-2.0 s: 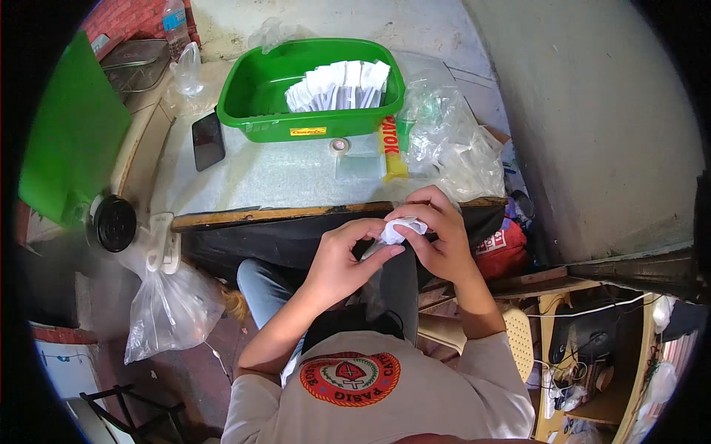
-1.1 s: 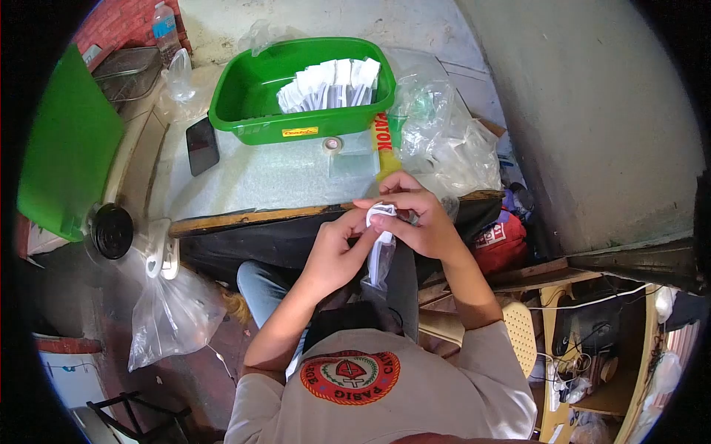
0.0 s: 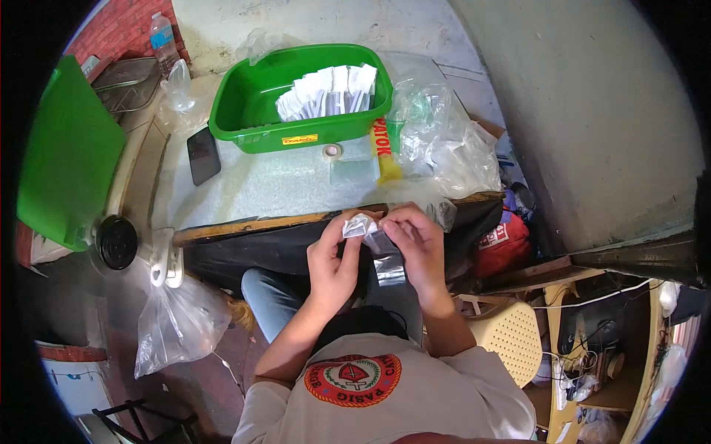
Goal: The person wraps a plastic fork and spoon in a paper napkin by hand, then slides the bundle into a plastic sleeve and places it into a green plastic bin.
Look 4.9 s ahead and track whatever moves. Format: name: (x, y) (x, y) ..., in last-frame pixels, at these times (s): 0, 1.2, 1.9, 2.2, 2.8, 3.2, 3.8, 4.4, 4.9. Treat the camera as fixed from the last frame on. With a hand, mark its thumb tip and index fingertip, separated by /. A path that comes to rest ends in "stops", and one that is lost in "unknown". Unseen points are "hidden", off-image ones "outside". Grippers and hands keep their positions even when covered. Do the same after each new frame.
napkin-wrapped cutlery in clear plastic sleeve: (370, 236) (368, 237) (368, 232) (371, 233) (379, 254) (375, 249) (370, 241) (372, 236) (386, 218)
left hand: (359, 230)/(360, 213) (360, 238)/(367, 217) (365, 234)/(367, 217) (368, 234)/(369, 217) (377, 238)/(372, 212) (381, 241)/(371, 201) (375, 228)/(380, 216) (381, 229)/(383, 201) (360, 254)/(365, 243)
right hand: (385, 228)/(387, 225) (383, 243)/(391, 236) (387, 236)/(394, 229) (388, 232)/(395, 226) (386, 229)/(377, 217) (391, 234)/(381, 220) (386, 223)/(383, 210) (390, 216)/(387, 207) (403, 173)/(404, 169)

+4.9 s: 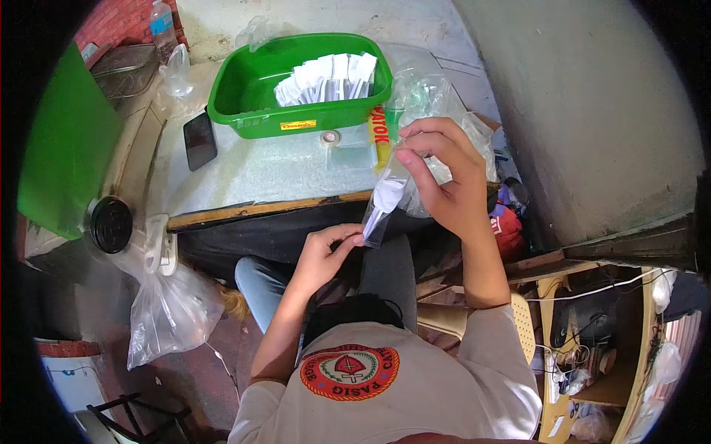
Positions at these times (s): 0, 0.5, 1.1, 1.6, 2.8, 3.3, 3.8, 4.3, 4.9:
napkin-wrapped cutlery in clear plastic sleeve: (386, 200) (389, 206) (382, 248) (378, 254) (367, 243) (366, 238) (368, 220) (370, 232) (370, 209)
left hand: (357, 238)/(362, 227) (361, 241)/(363, 227) (394, 238)/(407, 232) (387, 247)/(401, 248) (378, 235)/(378, 219) (377, 226)/(376, 206) (378, 224)/(368, 199) (347, 223)/(363, 209) (371, 248)/(376, 224)
right hand: (405, 153)/(407, 149) (411, 159)/(418, 153) (399, 195)/(400, 185) (434, 208)/(440, 193) (399, 183)/(402, 172) (416, 182)/(425, 137) (378, 219)/(383, 208) (371, 254)/(371, 248) (372, 257)/(380, 246)

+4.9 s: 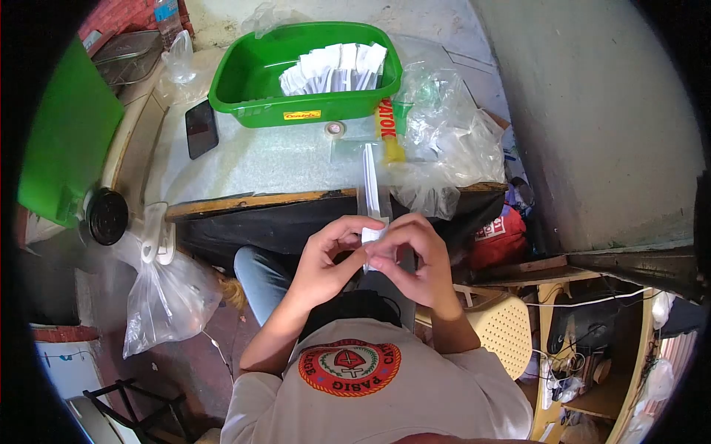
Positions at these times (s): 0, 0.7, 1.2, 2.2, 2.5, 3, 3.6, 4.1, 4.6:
napkin-wrapped cutlery in clear plastic sleeve: (372, 209) (373, 217) (380, 214) (304, 228) (273, 241) (274, 247) (278, 250) (286, 245) (320, 190)
small piece of clear tape: hidden hidden hidden hidden hidden (268, 111) (265, 104) (272, 88) (292, 121)
left hand: (371, 249)/(378, 225) (369, 245)/(381, 234) (366, 241)/(353, 208) (290, 256)/(294, 249) (263, 271)/(267, 267) (264, 276)/(266, 271) (268, 277)/(270, 274) (275, 272)/(277, 269) (299, 206)/(304, 205)
right hand: (372, 259)/(380, 248) (382, 245)/(395, 226) (384, 240)/(397, 231) (352, 170)/(357, 164) (268, 111)/(271, 120) (264, 110)/(263, 115) (265, 104)/(275, 105) (270, 82)/(276, 86) (296, 121)/(311, 125)

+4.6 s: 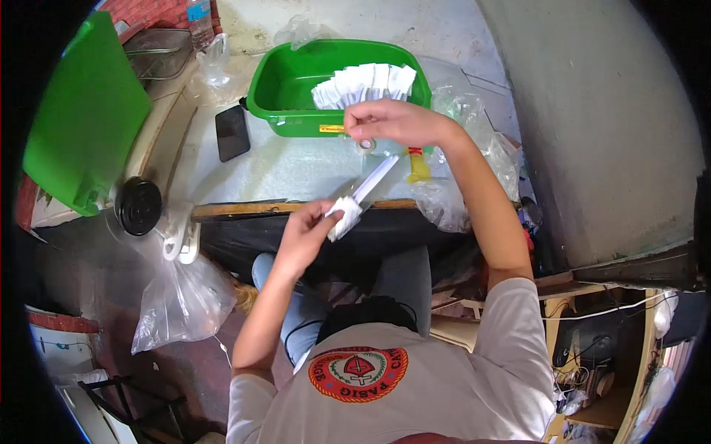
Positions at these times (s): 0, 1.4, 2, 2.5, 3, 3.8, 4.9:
napkin-wrapped cutlery in clear plastic sleeve: (359, 200) (394, 178) (395, 176) (396, 178) (397, 181) (401, 203) (403, 205)
small piece of clear tape: (344, 133) (395, 166) (396, 166) (397, 167) (399, 168) (404, 194) (404, 199)
left hand: (339, 214)/(343, 212) (388, 175)/(388, 175) (389, 175)/(389, 176) (391, 176)/(391, 179) (389, 180)/(389, 180) (389, 202)/(394, 197) (388, 206)/(396, 193)
right hand: (350, 134)/(361, 138) (408, 173)/(415, 169) (412, 176)/(419, 170) (409, 177)/(419, 170) (414, 180)/(421, 171) (414, 199)/(418, 194) (410, 200)/(414, 201)

